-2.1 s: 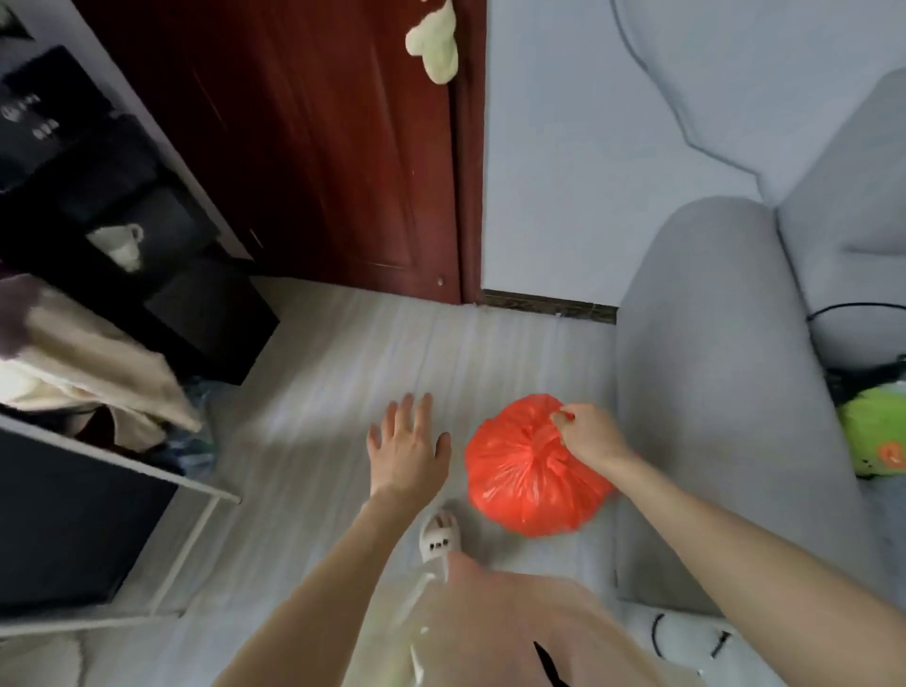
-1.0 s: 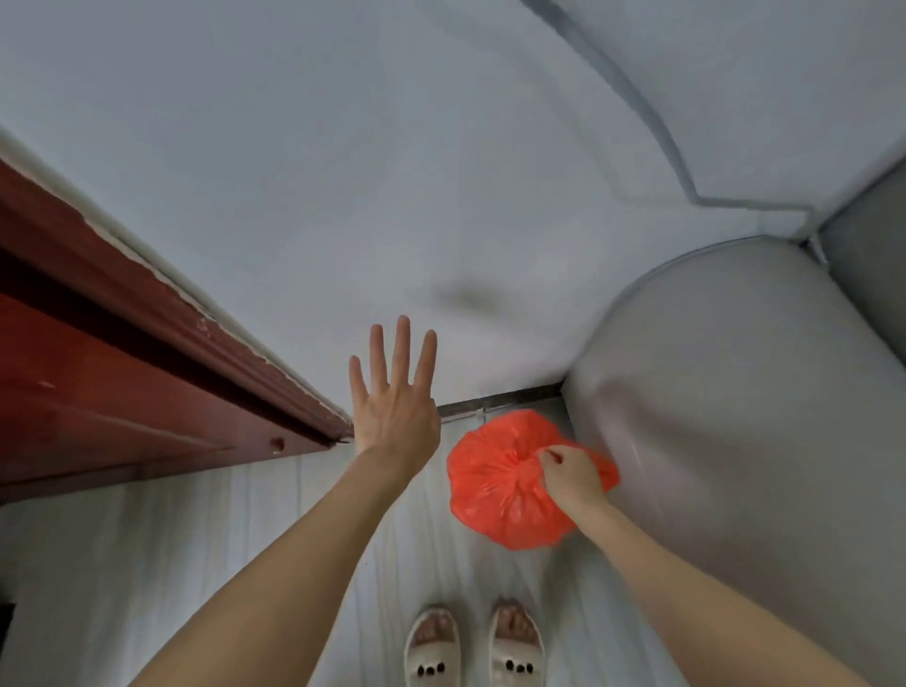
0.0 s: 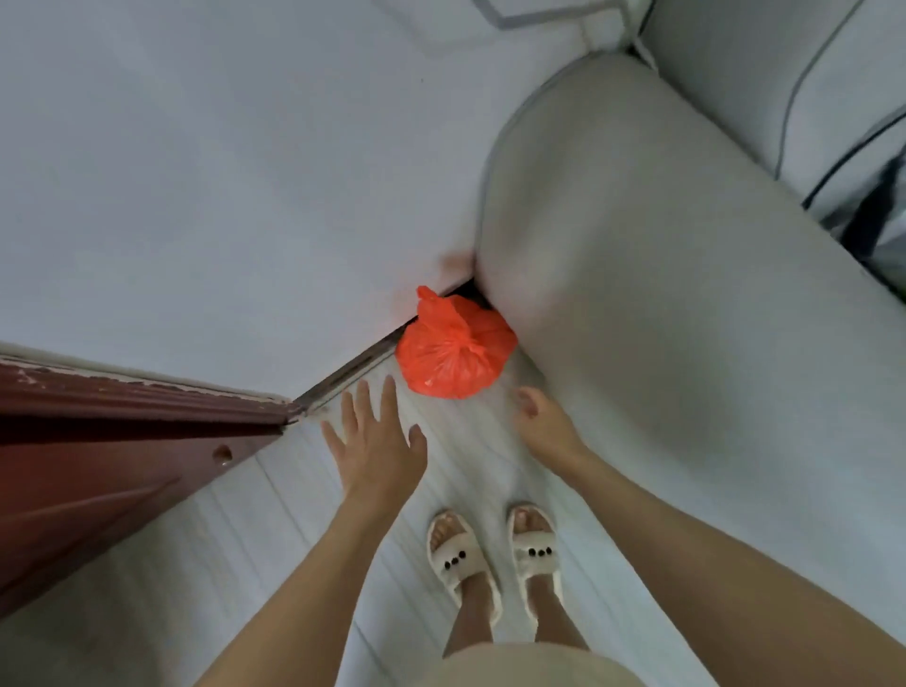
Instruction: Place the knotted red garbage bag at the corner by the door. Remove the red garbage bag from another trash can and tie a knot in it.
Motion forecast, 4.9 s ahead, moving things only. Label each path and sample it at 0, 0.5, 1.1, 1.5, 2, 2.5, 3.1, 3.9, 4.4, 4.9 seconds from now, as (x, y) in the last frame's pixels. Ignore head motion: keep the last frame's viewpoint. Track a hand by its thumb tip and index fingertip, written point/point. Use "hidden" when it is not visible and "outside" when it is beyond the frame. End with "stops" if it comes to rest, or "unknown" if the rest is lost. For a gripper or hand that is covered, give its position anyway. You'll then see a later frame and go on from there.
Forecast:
left hand: (414, 420)/(382, 369) outside unknown
right hand: (521, 409)/(516, 386) outside unknown

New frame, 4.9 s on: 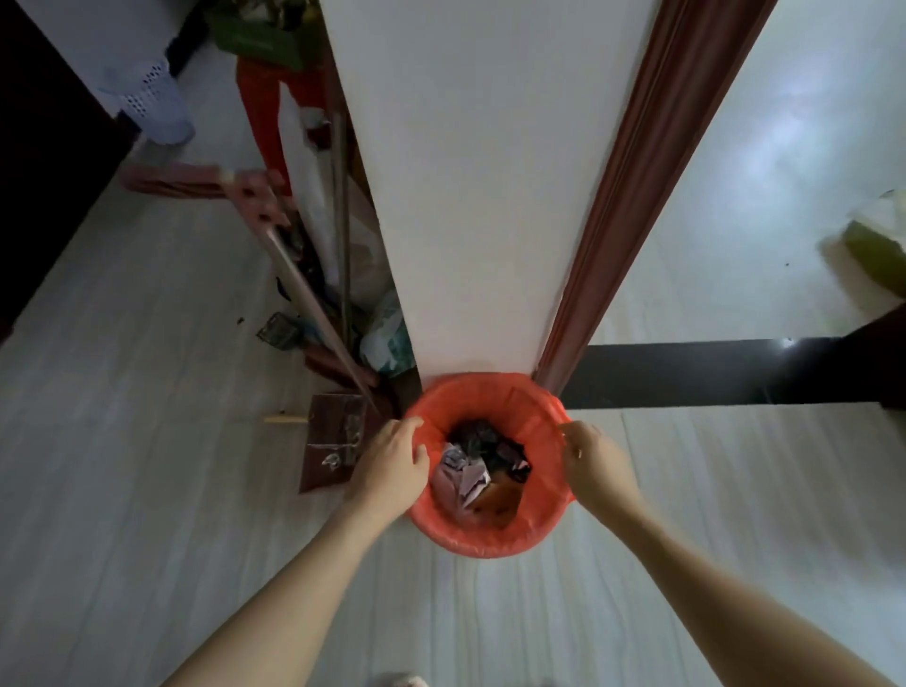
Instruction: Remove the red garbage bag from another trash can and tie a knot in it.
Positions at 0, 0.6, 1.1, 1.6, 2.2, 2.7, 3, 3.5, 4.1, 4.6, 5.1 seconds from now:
red garbage bag with loop handles: (486, 465) (488, 467) (489, 475) (480, 497) (474, 515) (470, 505) (477, 513) (594, 650) (703, 679) outside outside
left hand: (416, 446)/(417, 420) (432, 393)/(424, 385) (444, 419)/(440, 419) (427, 467)/(409, 446) (410, 511)/(407, 504) (417, 474)/(422, 466) (424, 471)/(422, 445) (556, 576)/(512, 480) (687, 644)/(688, 605) (686, 652)/(686, 600) (741, 640)/(750, 637)
right hand: (574, 445)/(562, 443) (546, 404)/(550, 408) (536, 427)/(535, 420) (554, 484)/(559, 464) (556, 522)/(558, 507) (538, 483)/(536, 474) (550, 449)/(542, 445) (761, 532)/(737, 507) outside/(803, 678) outside outside

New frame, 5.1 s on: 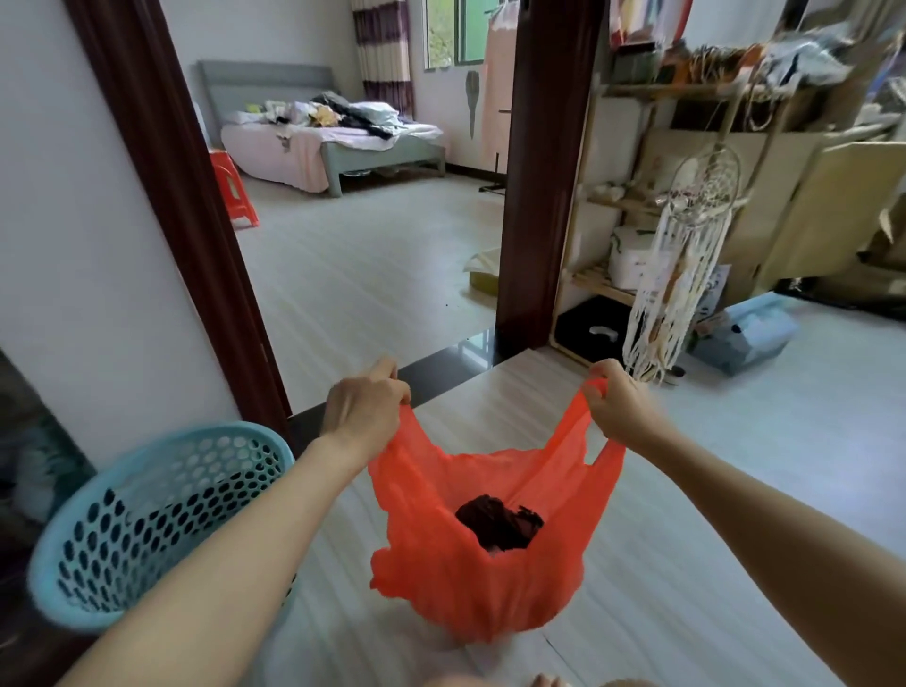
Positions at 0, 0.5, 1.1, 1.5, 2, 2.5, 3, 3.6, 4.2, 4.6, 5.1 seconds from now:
red garbage bag with loop handles: (488, 538) (486, 549) (477, 569) (473, 519) (485, 538) (494, 548) (499, 541) (491, 555) stops
left hand: (389, 387)/(405, 393) (441, 444)/(399, 389) (370, 509)/(371, 542) (426, 459)/(382, 421) (450, 461)/(453, 462) (431, 480)/(438, 469) (424, 475)/(422, 482) (445, 501)/(434, 503) (440, 468)/(449, 492) (455, 496)/(465, 496) (448, 487)/(465, 488)
right hand: (591, 386)/(587, 374) (578, 443)/(601, 397) (571, 497)/(555, 494) (547, 420)/(542, 413) (533, 461)/(528, 461) (590, 487)/(578, 488) (566, 482)/(558, 483) (552, 492)/(544, 486) (548, 511)/(542, 504) (538, 482)/(539, 488) (522, 501)/(512, 503)

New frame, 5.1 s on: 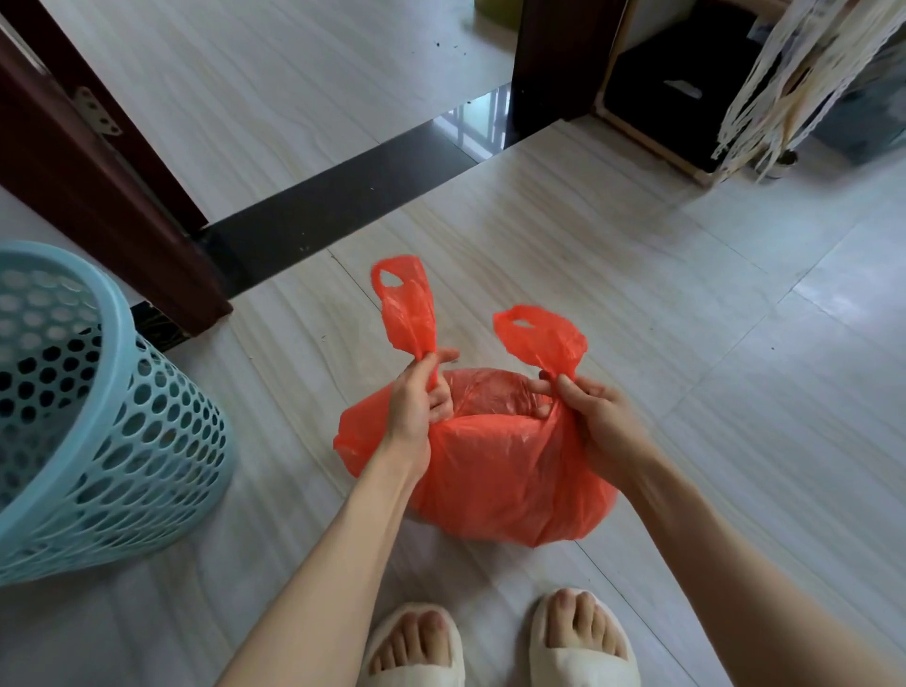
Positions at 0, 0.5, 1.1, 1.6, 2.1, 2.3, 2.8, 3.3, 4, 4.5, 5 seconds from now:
red garbage bag with loop handles: (495, 458) (494, 459) (495, 465) (491, 461) (488, 461) (489, 463) (492, 465) (496, 431) (482, 451) (479, 453) (484, 479)
left hand: (429, 352)/(458, 355) (446, 368)/(451, 370) (508, 392)/(504, 393) (494, 417)/(508, 419) (469, 385)/(489, 388) (481, 412)/(492, 404) (486, 386)/(495, 409) (428, 414)/(426, 419) (447, 376)/(480, 368) (531, 417)/(487, 388) (495, 397)/(480, 383)
right hand: (553, 375)/(535, 380) (553, 379)/(554, 371) (514, 381)/(505, 378) (520, 371)/(516, 363) (511, 385)/(510, 413) (521, 391)/(510, 405) (533, 378)/(508, 372) (592, 391)/(571, 377) (572, 398)/(548, 384) (587, 401)/(591, 411) (567, 375)/(556, 369)

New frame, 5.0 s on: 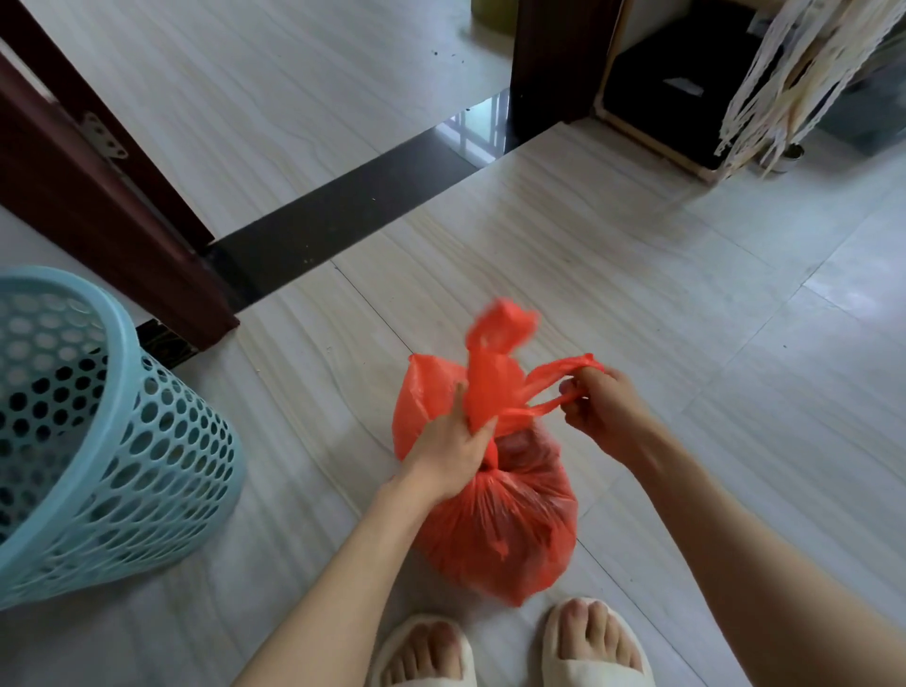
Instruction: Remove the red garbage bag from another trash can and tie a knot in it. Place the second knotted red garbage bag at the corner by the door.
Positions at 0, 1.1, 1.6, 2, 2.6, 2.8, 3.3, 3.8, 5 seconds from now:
red garbage bag with loop handles: (488, 489) (450, 430) (448, 442) (440, 447) (425, 445) (424, 446) (454, 480) (464, 452) hidden
left hand: (497, 406)/(482, 391) (471, 406)/(479, 399) (487, 431)/(477, 400) (444, 452)/(470, 404) (455, 426)/(459, 399) (461, 420)/(467, 386) (482, 440)/(480, 408) (464, 404)/(458, 398) unknown
right hand: (570, 381)/(558, 375) (554, 440)/(534, 373) (566, 412)/(560, 407) (504, 473)/(488, 414) (482, 453)/(494, 472) (493, 440)/(493, 455) (528, 445)/(518, 417) (590, 424)/(578, 414) unknown

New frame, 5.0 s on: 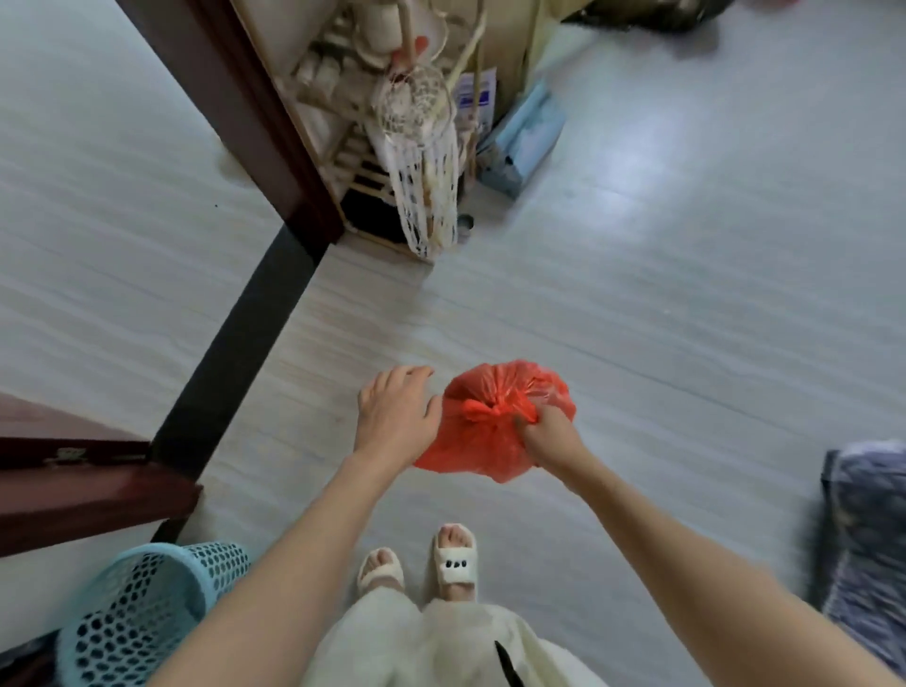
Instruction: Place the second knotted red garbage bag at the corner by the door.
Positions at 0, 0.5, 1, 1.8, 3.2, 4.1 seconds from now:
red garbage bag with loop handles: (493, 419) (798, 239) outside outside outside outside
left hand: (436, 389)/(428, 363) (753, 140)/(742, 110) outside outside outside outside
right hand: (516, 413)/(507, 427) (854, 193)/(868, 189) outside outside outside outside

